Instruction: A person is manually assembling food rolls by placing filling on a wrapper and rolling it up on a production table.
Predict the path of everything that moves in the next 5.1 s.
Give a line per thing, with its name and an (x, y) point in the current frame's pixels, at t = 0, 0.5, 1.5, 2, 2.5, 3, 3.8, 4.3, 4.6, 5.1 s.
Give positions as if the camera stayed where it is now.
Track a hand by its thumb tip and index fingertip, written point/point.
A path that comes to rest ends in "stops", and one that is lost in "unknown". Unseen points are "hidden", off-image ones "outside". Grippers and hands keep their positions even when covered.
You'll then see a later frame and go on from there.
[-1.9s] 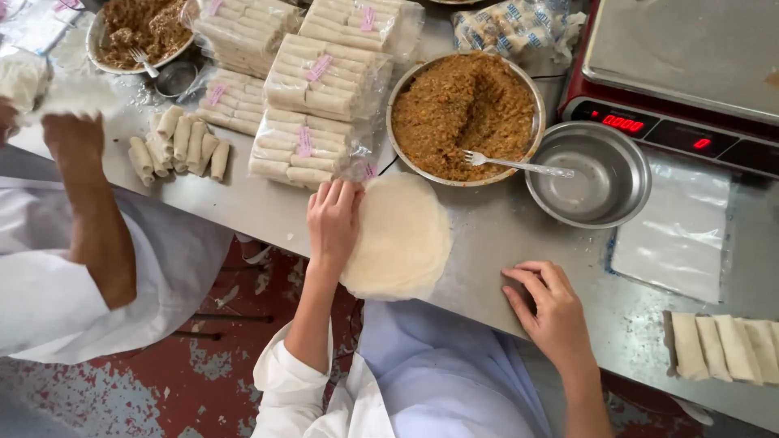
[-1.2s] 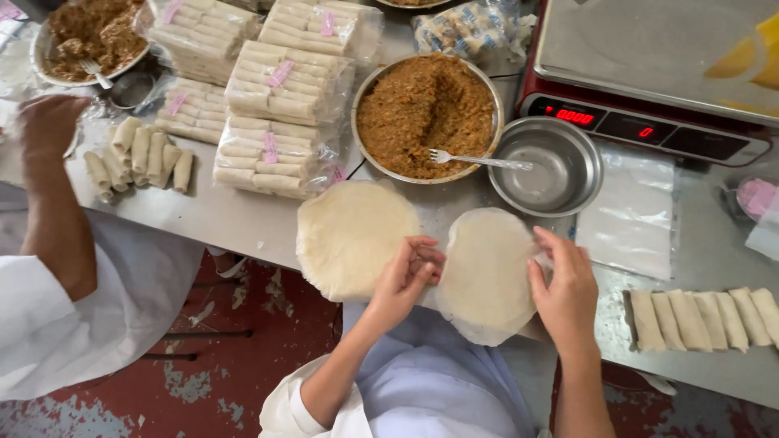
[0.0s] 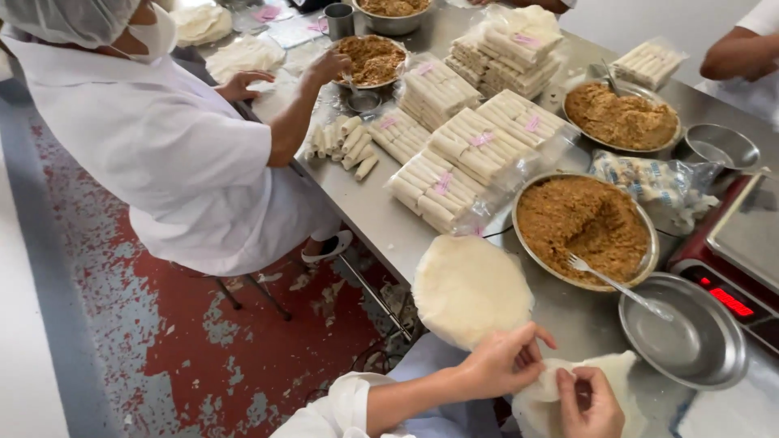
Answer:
thin round wrapper made into a roll: (578, 392) (571, 387) (576, 382) (575, 391) (583, 403) (613, 405) (595, 415) (639, 352) (579, 359) (587, 386)
thin round wrapper: hidden hidden hidden hidden hidden (500, 326) (462, 289) stops
left hand: (541, 364)/(551, 349) (544, 356)/(546, 342) (529, 342)/(544, 337) (517, 352)/(523, 355) (549, 372)/(543, 362) (488, 298)/(488, 287) (564, 387)/(553, 392) (608, 373)/(615, 379) (524, 392)/(542, 385) outside/(566, 423)
right hand: (562, 370)/(567, 382) (573, 383)/(561, 388) (604, 389)/(593, 377) (597, 379)/(587, 376) (578, 393)/(591, 387) (665, 420)/(664, 427) outside (643, 392)/(655, 401) (602, 431)/(588, 415) outside

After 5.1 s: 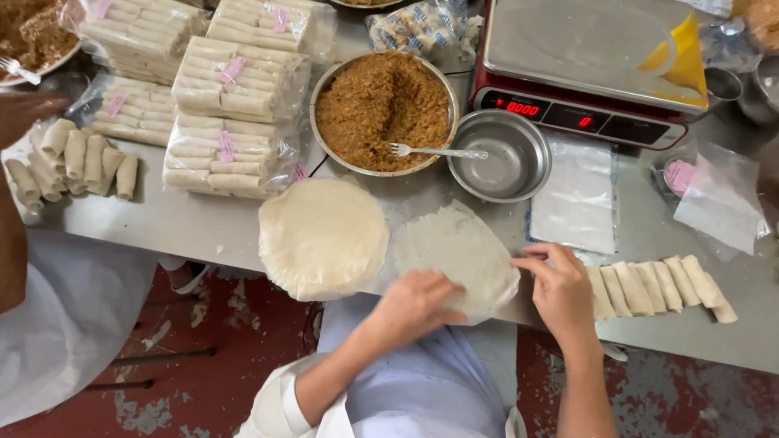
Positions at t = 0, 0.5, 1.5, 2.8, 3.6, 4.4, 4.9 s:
thin round wrapper made into a roll: (456, 262) (453, 265) (435, 262) (449, 264) stops
metal fork: (438, 151) (438, 151) (438, 151) (438, 151) (433, 150) (423, 83) (444, 126)
left hand: (470, 315)/(463, 291) (417, 237)/(421, 226) (415, 254)/(418, 238) (400, 247)/(408, 215) (417, 250)/(413, 234) stops
right hand: (538, 265)/(513, 264) (494, 245)/(498, 245) (438, 245)/(447, 206) (450, 231)/(443, 209) (444, 154)/(452, 149) (417, 96)/(422, 113) (443, 128)/(447, 124)

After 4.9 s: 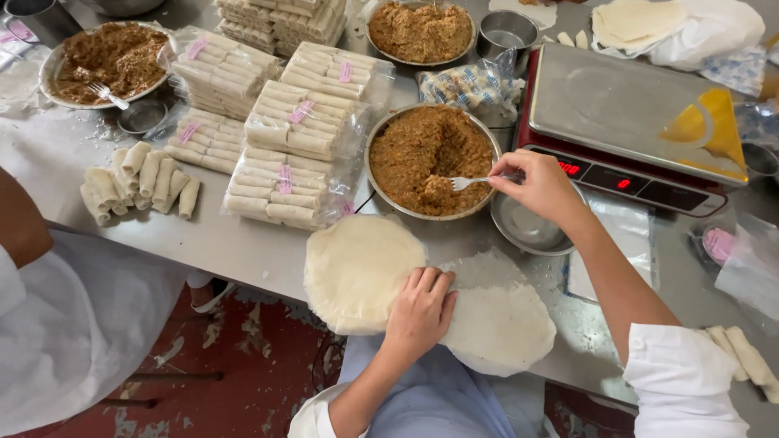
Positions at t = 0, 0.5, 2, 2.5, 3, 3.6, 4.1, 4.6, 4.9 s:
thin round wrapper made into a roll: (492, 314) (492, 314) (492, 305) (494, 299) (494, 301) (496, 302) (494, 303) (488, 305) (493, 297)
metal fork: (487, 180) (514, 334) (463, 211) (474, 208) stops
dollop of orange-brown filling: (438, 186) (478, 329) hidden hidden hidden hidden hidden hidden hidden
left hand: (453, 295)/(452, 279) (467, 372)/(463, 351) (471, 307)/(466, 307) (490, 317)/(488, 306) (484, 333)/(479, 324) (486, 317)/(484, 313) (467, 341)/(467, 302) (439, 307)/(437, 306) (489, 319)/(487, 319)
right hand: (488, 183)/(492, 179) (539, 341)/(530, 336) (479, 225)/(466, 217) (494, 323)/(493, 301) (492, 335)/(493, 320) (500, 322)/(504, 312) (499, 347)/(513, 308) (544, 325)/(539, 321) (496, 327)/(498, 318)

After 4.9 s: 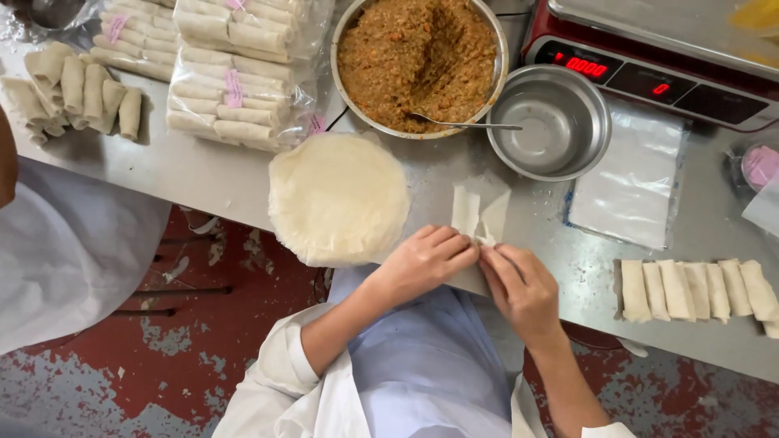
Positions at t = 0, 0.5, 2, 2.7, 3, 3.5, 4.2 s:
thin round wrapper made into a roll: (480, 229) (481, 228) (487, 215) (494, 202) (492, 200) (491, 203) (506, 272)
left hand: (473, 253)/(471, 252) (475, 261)/(482, 241) (473, 213)/(467, 214) (478, 204)/(480, 197) (478, 193)/(479, 188) (481, 212)/(484, 204) (490, 269)/(490, 263)
right hand: (482, 259)/(484, 250) (491, 244)/(495, 240) (497, 220)/(493, 217) (503, 209)/(496, 200) (493, 202)/(495, 191) (497, 206)/(497, 203) (506, 272)/(506, 269)

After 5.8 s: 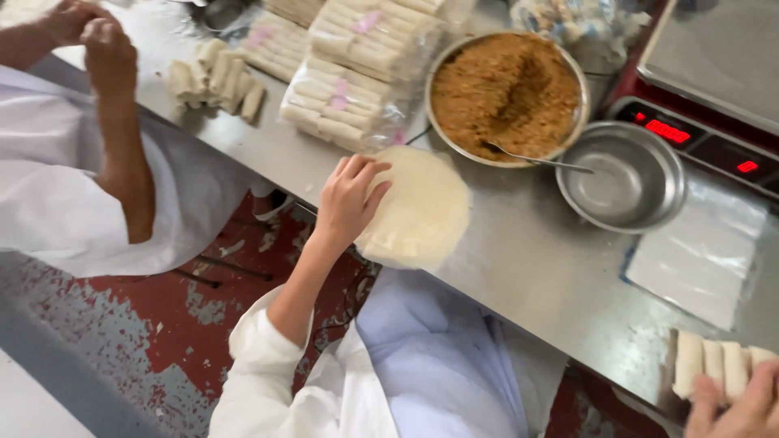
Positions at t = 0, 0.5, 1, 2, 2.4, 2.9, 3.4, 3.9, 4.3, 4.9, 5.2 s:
thin round wrapper: (411, 207) (407, 206) (443, 213) (405, 279) (493, 273) (504, 279) (530, 259) (526, 268) stops
thin round wrapper: hidden hidden (427, 219) (406, 206) (402, 204) (392, 201) stops
left hand: (389, 181)/(386, 168) (376, 154)/(368, 155) (434, 212)/(432, 212) (391, 170)/(385, 172) (397, 154)/(403, 148) (498, 228)/(495, 221) (518, 330)/(509, 308) (516, 316)/(510, 295) (494, 253)/(503, 237) (493, 251)/(500, 235) (497, 253)/(509, 235)
right hand: (734, 384)/outside (680, 365)/(691, 345) (520, 285)/(532, 261) (415, 296)/(415, 301) (507, 246)/(512, 230) (529, 267)/(540, 232) (568, 259)/(582, 233) (584, 268)/(599, 236) (549, 215)/(556, 191) (539, 260)/(555, 228) (542, 178)/(552, 151)

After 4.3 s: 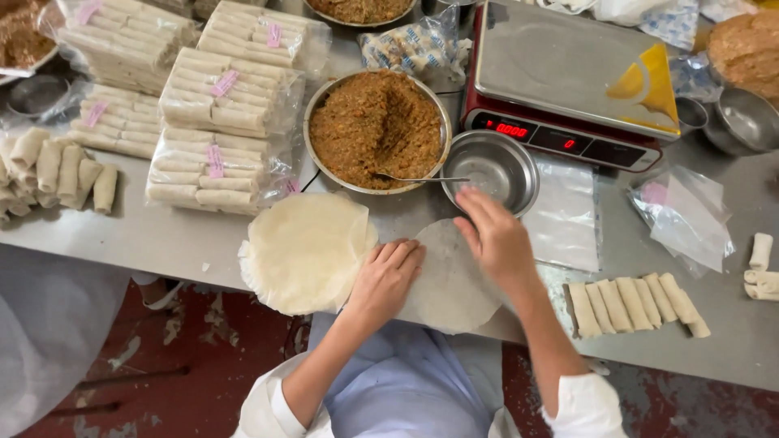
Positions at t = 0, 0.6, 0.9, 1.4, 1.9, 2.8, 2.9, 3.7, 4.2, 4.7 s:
metal fork: (422, 179) (422, 179) (421, 179) (417, 109) (428, 141) (504, 277) (487, 284) (420, 164) (467, 227) (498, 278)
dollop of orange-brown filling: hidden hidden hidden hidden (385, 152) (441, 285) (441, 286) (444, 286) stops
left hand: (419, 269)/(423, 252) (418, 268)/(419, 251) (422, 269)/(427, 250) (422, 269)/(424, 249) (421, 269)/(423, 249) (437, 326)/(434, 318) (437, 325)/(433, 317) (433, 323)/(432, 317) (434, 319)/(426, 321) (437, 315)/(431, 316)
right hand: (454, 223)/(453, 200) (459, 264)/(462, 232) (439, 193)/(439, 168) (434, 108)/(438, 123) (433, 142)/(441, 142) (532, 289)/(525, 279) (517, 292)/(510, 281) (457, 154)/(448, 169) (497, 230)/(491, 228) (522, 276)/(518, 275)

